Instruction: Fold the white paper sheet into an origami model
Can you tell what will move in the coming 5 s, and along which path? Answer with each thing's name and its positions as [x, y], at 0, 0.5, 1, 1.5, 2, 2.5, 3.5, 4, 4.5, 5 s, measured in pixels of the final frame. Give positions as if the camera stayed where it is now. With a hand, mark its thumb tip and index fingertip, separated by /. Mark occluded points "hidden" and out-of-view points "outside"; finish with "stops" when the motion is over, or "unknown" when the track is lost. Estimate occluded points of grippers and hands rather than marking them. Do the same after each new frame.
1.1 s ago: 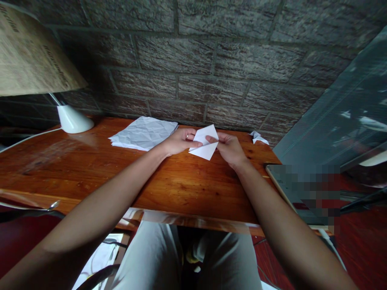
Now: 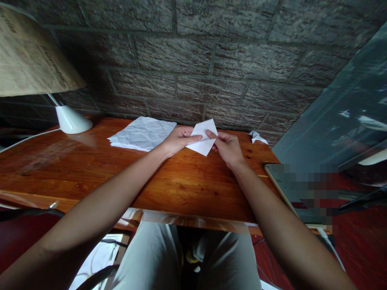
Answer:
folded white origami paper: [203, 138] [202, 139] [198, 144] [195, 148] [198, 147] [202, 154] [202, 151] [200, 143] [201, 139] [202, 136]
left hand: [205, 139]/[206, 136] [204, 132]/[202, 134] [203, 135]/[200, 133] [201, 129]/[199, 134] [204, 138]/[203, 135] [207, 145]/[201, 147] [210, 145]/[200, 147] [204, 136]/[196, 144] [200, 129]/[197, 141] [204, 136]/[201, 136]
right hand: [208, 128]/[210, 143] [207, 131]/[207, 141] [202, 136]/[202, 137] [199, 140]/[200, 142] [203, 137]/[203, 141] [202, 138]/[202, 138] [208, 132]/[206, 137] [204, 139]/[203, 141] [203, 136]/[204, 139] [210, 131]/[208, 138]

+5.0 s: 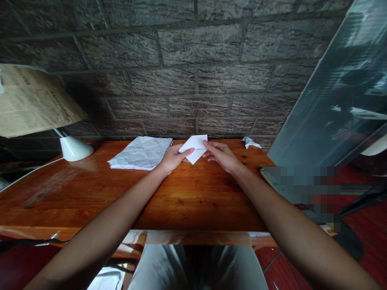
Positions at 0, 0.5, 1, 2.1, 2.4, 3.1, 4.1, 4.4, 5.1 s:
folded white origami paper: [195, 148] [195, 147] [197, 151] [199, 153] [201, 152] [203, 144] [200, 148] [200, 148] [202, 145]
left hand: [197, 149]/[195, 148] [189, 139]/[191, 152] [194, 146]/[193, 148] [202, 159]/[200, 157] [205, 163]/[200, 164] [196, 149]/[195, 145] [196, 146]/[193, 144] [192, 142]/[192, 143] [193, 146]/[189, 143]
right hand: [201, 143]/[201, 149] [201, 146]/[201, 154] [201, 149]/[203, 156] [197, 151]/[198, 152] [200, 145]/[200, 150] [203, 143]/[204, 147] [199, 151]/[200, 152] [199, 150]/[201, 152] [201, 147]/[202, 150]

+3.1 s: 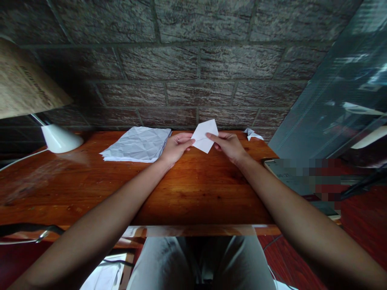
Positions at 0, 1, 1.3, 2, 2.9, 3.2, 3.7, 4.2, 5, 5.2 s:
folded white origami paper: [205, 135] [202, 140] [202, 140] [204, 136] [204, 136] [204, 136] [203, 136] [203, 136] [202, 143] [202, 143]
left hand: [198, 140]/[195, 136] [198, 137]/[194, 135] [194, 132]/[193, 134] [195, 136]/[190, 134] [195, 134]/[189, 130] [195, 137]/[191, 133] [196, 136]/[195, 136] [191, 128]/[192, 139] [200, 142]/[198, 149] [200, 141]/[200, 147]
right hand: [206, 134]/[206, 138] [201, 143]/[201, 144] [201, 141]/[202, 143] [203, 138]/[204, 141] stops

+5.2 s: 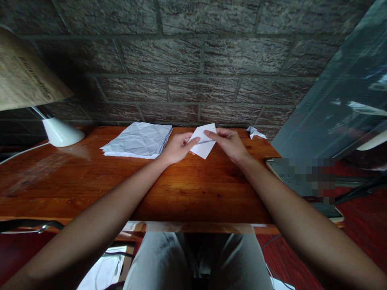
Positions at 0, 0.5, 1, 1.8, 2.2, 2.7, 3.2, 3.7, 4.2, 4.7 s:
left hand: [201, 139]/[201, 144] [205, 138]/[199, 149] [206, 136]/[202, 150] [204, 138]/[198, 150] [206, 141]/[200, 148] [198, 132]/[196, 143] [196, 131]/[195, 141] stops
right hand: [204, 133]/[204, 134] [206, 131]/[206, 132] [214, 122]/[208, 128] [209, 126]/[206, 134] [209, 127]/[205, 136] [208, 127]/[211, 131] [208, 129]/[207, 130] [206, 131]/[208, 128] [207, 129]/[208, 132] [203, 134]/[204, 136]

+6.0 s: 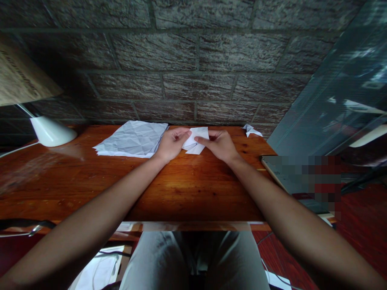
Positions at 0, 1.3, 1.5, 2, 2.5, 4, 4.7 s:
folded white origami paper: [195, 139] [204, 140] [204, 141] [203, 140] [196, 146] [193, 145] [192, 139]
left hand: [194, 132]/[193, 133] [201, 143]/[202, 131] [202, 145]/[201, 130] [194, 136]/[197, 128] [195, 135]/[194, 140] [189, 133]/[193, 129] [191, 128]/[189, 137]

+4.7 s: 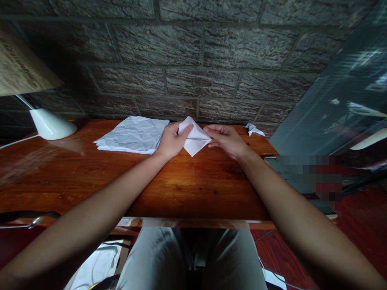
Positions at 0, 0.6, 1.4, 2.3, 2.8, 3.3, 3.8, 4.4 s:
folded white origami paper: [194, 136] [193, 136] [193, 139] [194, 140] [194, 146] [192, 158] [194, 161] [195, 164]
left hand: [194, 125]/[191, 134] [193, 126]/[191, 134] [193, 125]/[193, 132] [191, 130]/[195, 124] [186, 113]/[194, 127] [194, 146]/[196, 147] [197, 147]/[193, 149] [199, 151]/[193, 154]
right hand: [202, 129]/[201, 131] [202, 134]/[201, 137] [202, 136]/[200, 137] [201, 136]/[201, 138] [201, 142]/[203, 143] [197, 150]/[197, 150] stops

